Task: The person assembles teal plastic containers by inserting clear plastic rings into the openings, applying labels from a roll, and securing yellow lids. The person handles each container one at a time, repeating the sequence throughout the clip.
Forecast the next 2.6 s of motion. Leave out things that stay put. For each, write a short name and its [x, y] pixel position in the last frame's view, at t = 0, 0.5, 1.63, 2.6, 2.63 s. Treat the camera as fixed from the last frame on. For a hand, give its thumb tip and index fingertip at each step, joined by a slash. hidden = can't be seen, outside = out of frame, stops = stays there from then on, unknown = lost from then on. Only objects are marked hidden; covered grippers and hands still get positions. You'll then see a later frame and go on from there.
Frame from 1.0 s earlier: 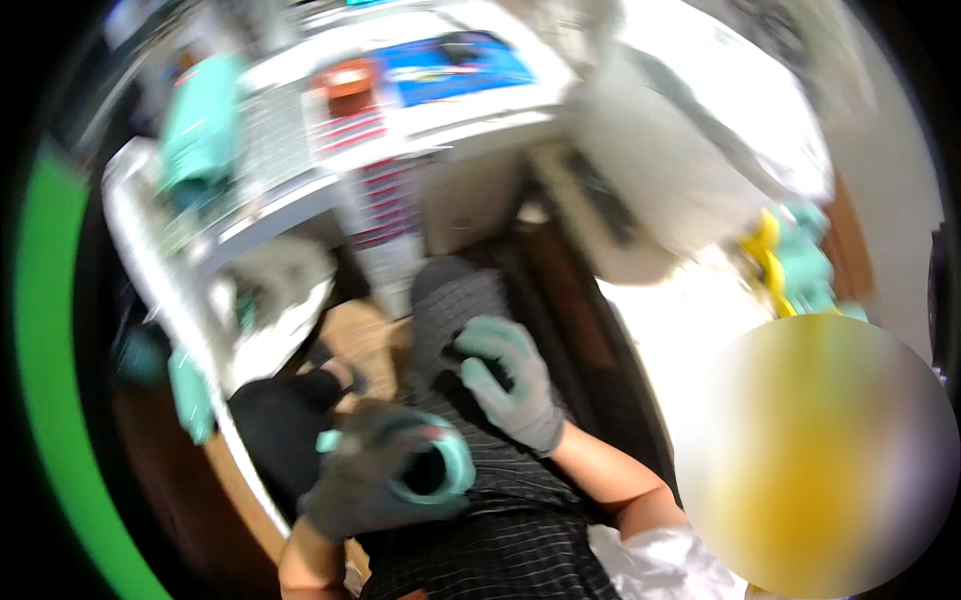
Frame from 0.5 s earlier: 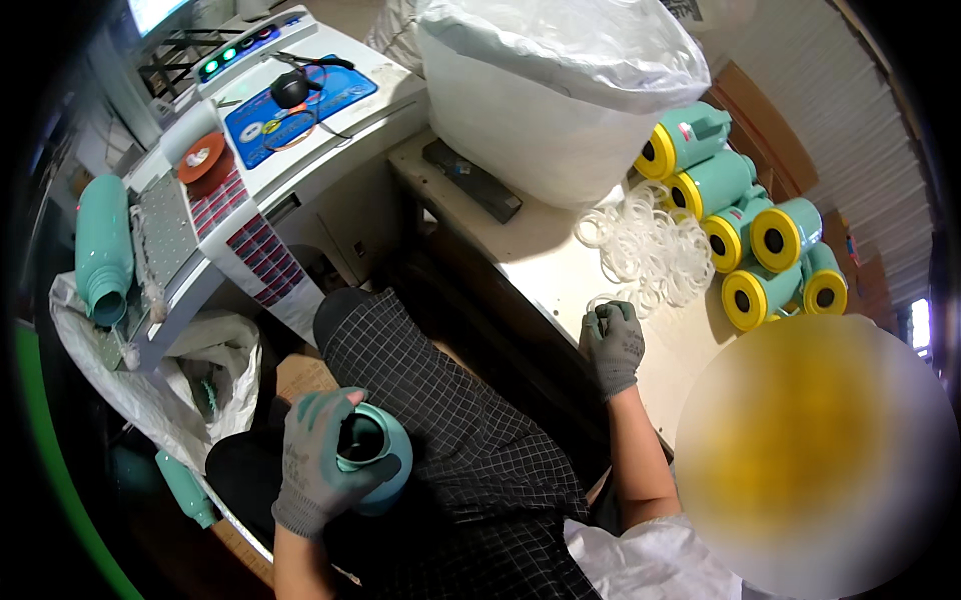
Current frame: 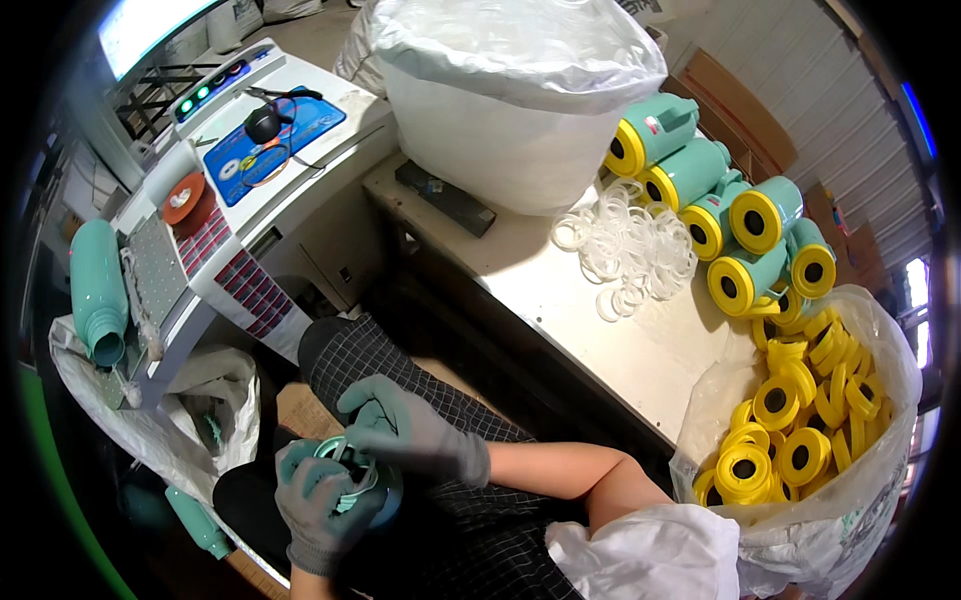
teal plastic jug with handle: [360, 483] [340, 481] [354, 506] [438, 421] [441, 388]
left hand: [373, 496]/[353, 474] [374, 503]/[355, 481] [331, 467]/[324, 448] [326, 412]/[301, 373] [293, 380]/[273, 353]
right hand: [353, 444]/[345, 427] [370, 512]/[350, 488] [371, 506]/[365, 485] [531, 379]/[500, 383] [542, 368]/[506, 370]

